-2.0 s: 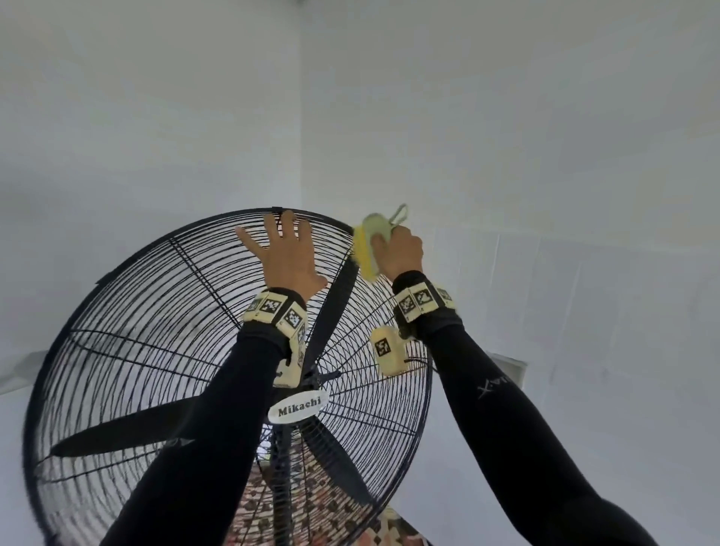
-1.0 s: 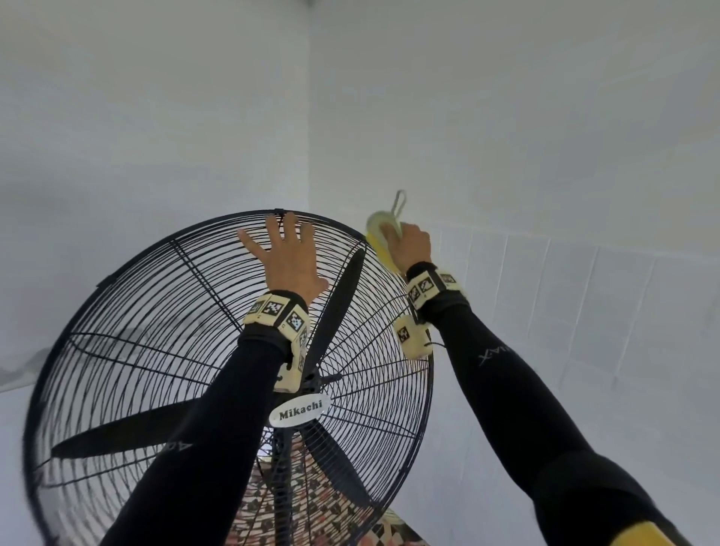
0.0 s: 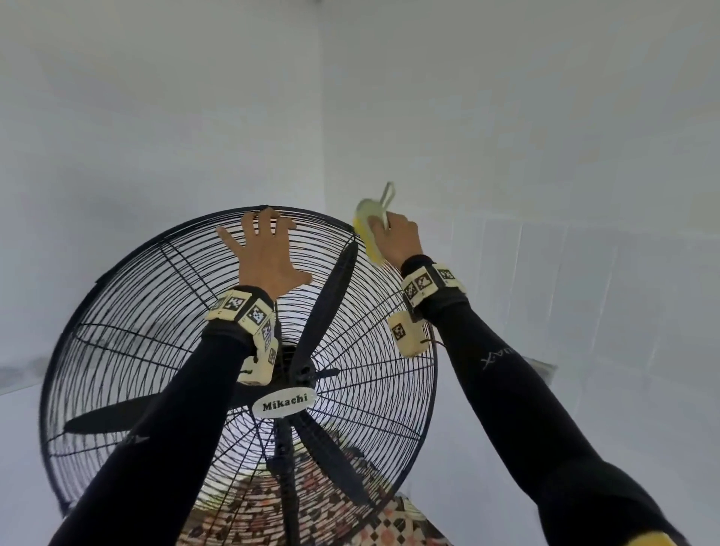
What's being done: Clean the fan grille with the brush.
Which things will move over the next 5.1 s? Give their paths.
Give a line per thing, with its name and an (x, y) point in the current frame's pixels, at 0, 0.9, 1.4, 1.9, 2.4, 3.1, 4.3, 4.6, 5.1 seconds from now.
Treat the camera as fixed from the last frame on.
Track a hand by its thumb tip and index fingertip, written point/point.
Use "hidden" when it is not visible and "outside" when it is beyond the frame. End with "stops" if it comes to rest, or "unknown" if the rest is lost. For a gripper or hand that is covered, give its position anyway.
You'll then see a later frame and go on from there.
pale green brush with yellow bristles: (370, 226) (383, 224) (369, 239) (354, 273) (344, 300) (347, 300) (321, 352) (311, 359) (291, 348)
left hand: (313, 280)/(289, 229) (310, 278)/(286, 227) (311, 278)/(287, 224) (310, 278)/(286, 227) (305, 311)/(284, 238) (283, 337)/(260, 275) (263, 338)/(256, 277) (267, 338)/(243, 280) (266, 337)/(245, 281)
right hand: (376, 216)/(377, 235) (394, 224)/(394, 216) (387, 228)/(392, 220) (368, 260)/(379, 247) (357, 287)/(368, 274) (359, 301)/(365, 287) (320, 358)/(317, 362) (307, 368)/(304, 367) (282, 379)/(294, 342)

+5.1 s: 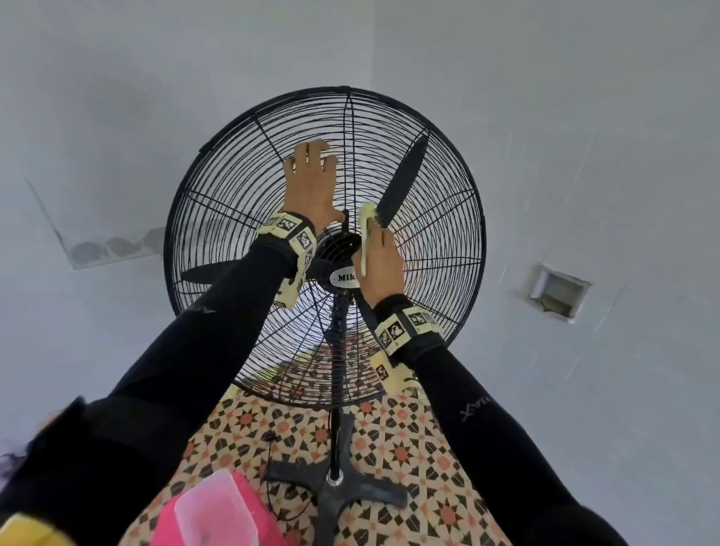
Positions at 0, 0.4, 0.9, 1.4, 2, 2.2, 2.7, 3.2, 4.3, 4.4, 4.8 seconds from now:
pale green brush with yellow bristles: (368, 229) (349, 239) (362, 241) (395, 219) (395, 209) (385, 208) (369, 193) (374, 178) (392, 134) (374, 134) (389, 147)
left hand: (344, 218)/(327, 164) (342, 214)/(326, 164) (324, 205)/(332, 161) (325, 206)/(335, 162) (326, 204)/(338, 161) (322, 203)/(335, 160) (329, 204)/(337, 158) (323, 212)/(331, 163) (354, 202)/(341, 163) (352, 199)/(341, 165) (353, 190)/(342, 164)
right hand: (359, 254)/(370, 224) (350, 246)/(351, 244) (364, 245)/(366, 252) (382, 237)/(400, 213) (389, 212)/(398, 214) (383, 210)/(387, 216) (365, 198)/(372, 202) (381, 172)/(389, 148) (384, 153)/(401, 109) (371, 147)/(383, 105) (392, 143)/(399, 112)

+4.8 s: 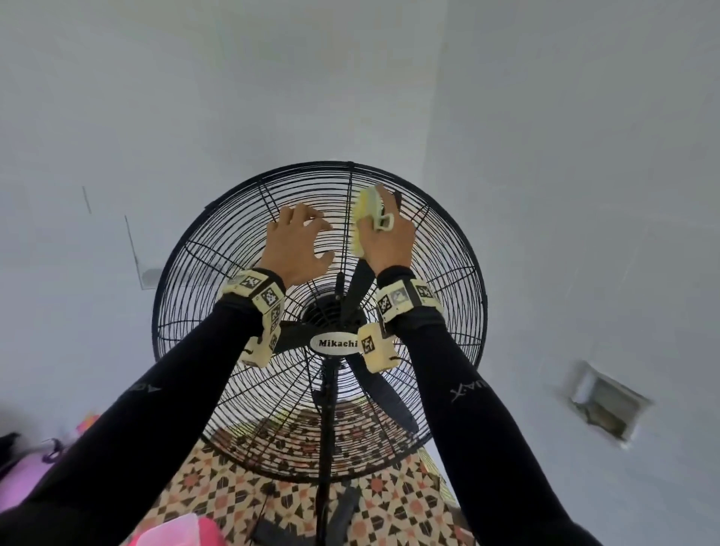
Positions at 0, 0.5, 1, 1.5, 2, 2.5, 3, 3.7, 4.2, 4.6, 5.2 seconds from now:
pale green brush with yellow bristles: (368, 218) (362, 189) (370, 190) (376, 183) (425, 173) (413, 164) (383, 168) (381, 165) (376, 156) (375, 148) (359, 152)
left hand: (331, 256)/(327, 230) (337, 216)/(331, 171) (338, 216)/(332, 174) (336, 218)/(330, 176) (339, 216)/(335, 176) (338, 214)/(338, 171) (334, 215)/(337, 173) (333, 215)/(335, 173) (333, 214)/(333, 171) (333, 214)/(334, 171) (333, 217)/(318, 177)
right hand: (368, 216)/(381, 187) (375, 177)/(383, 164) (382, 179)/(383, 162) (385, 164)/(406, 156) (428, 157)/(436, 153) (421, 147)/(422, 136) (405, 150)/(407, 138) (395, 146)/(399, 134) (378, 149)/(385, 148) (395, 130)/(396, 122) (371, 123)/(376, 126)

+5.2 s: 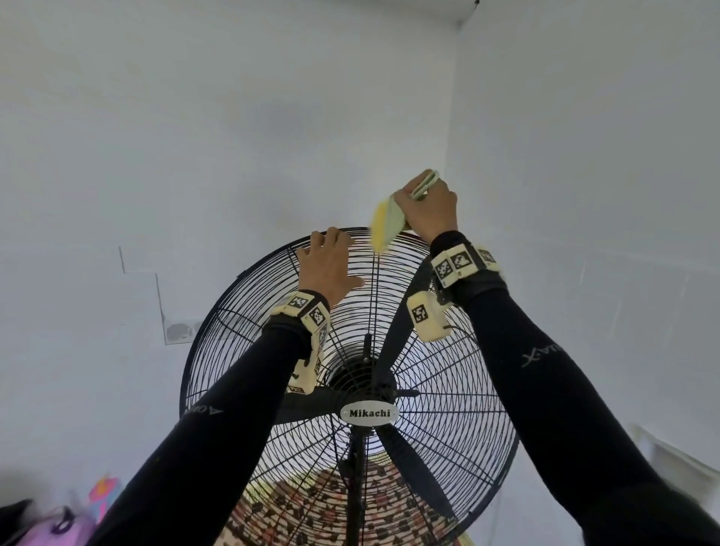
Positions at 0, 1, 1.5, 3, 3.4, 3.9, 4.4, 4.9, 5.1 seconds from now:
pale green brush with yellow bristles: (388, 222) (391, 267) (392, 289) (382, 371) (373, 398) (373, 382) (374, 349) (362, 390) (374, 348)
left hand: (362, 282)/(346, 243) (362, 282)/(345, 244) (354, 299)/(345, 245) (350, 308)/(346, 242) stops
right hand: (400, 195)/(404, 198) (398, 239)/(394, 248) (402, 277)/(397, 289) (387, 343)/(382, 357) (379, 384)/(382, 396) (374, 397)/(379, 402) (371, 368)/(373, 372) (357, 409)/(365, 409) (368, 368)/(371, 373)

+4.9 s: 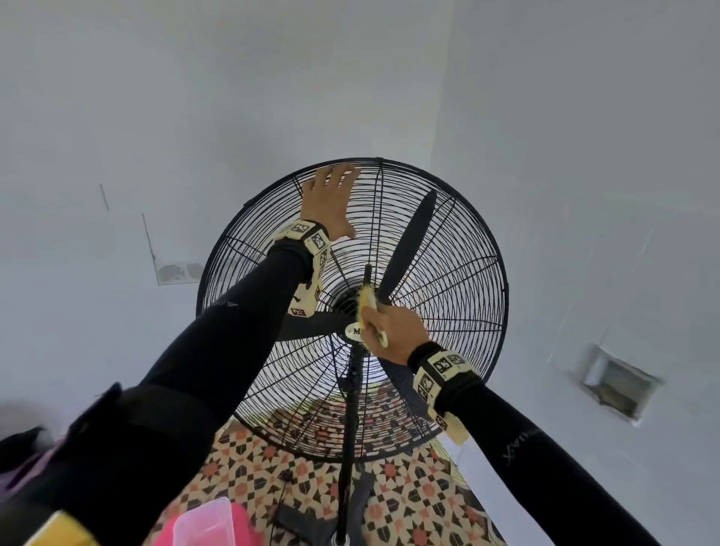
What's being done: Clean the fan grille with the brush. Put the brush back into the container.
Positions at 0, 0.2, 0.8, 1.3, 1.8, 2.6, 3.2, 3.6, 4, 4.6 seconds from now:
pale green brush with yellow bristles: (368, 308) (380, 270) (390, 252) (383, 280) (405, 285) (404, 324) (314, 387) (180, 506) (198, 537) (200, 544)
left hand: (356, 236)/(354, 171) (356, 236)/(353, 172) (356, 236)/(355, 171) (354, 237)/(353, 172) (312, 226)/(270, 178) (290, 256)/(232, 216) (222, 353)/(204, 335) (162, 533)/(167, 545) (148, 542)/outside outside/(177, 543)
right hand: (363, 324)/(371, 325) (374, 288)/(377, 292) (386, 272)/(385, 272) (376, 307)/(374, 302) (397, 306)/(404, 273) (390, 340)/(409, 321) (316, 388)/(317, 385) (165, 540)/(177, 524) outside/(219, 544) outside

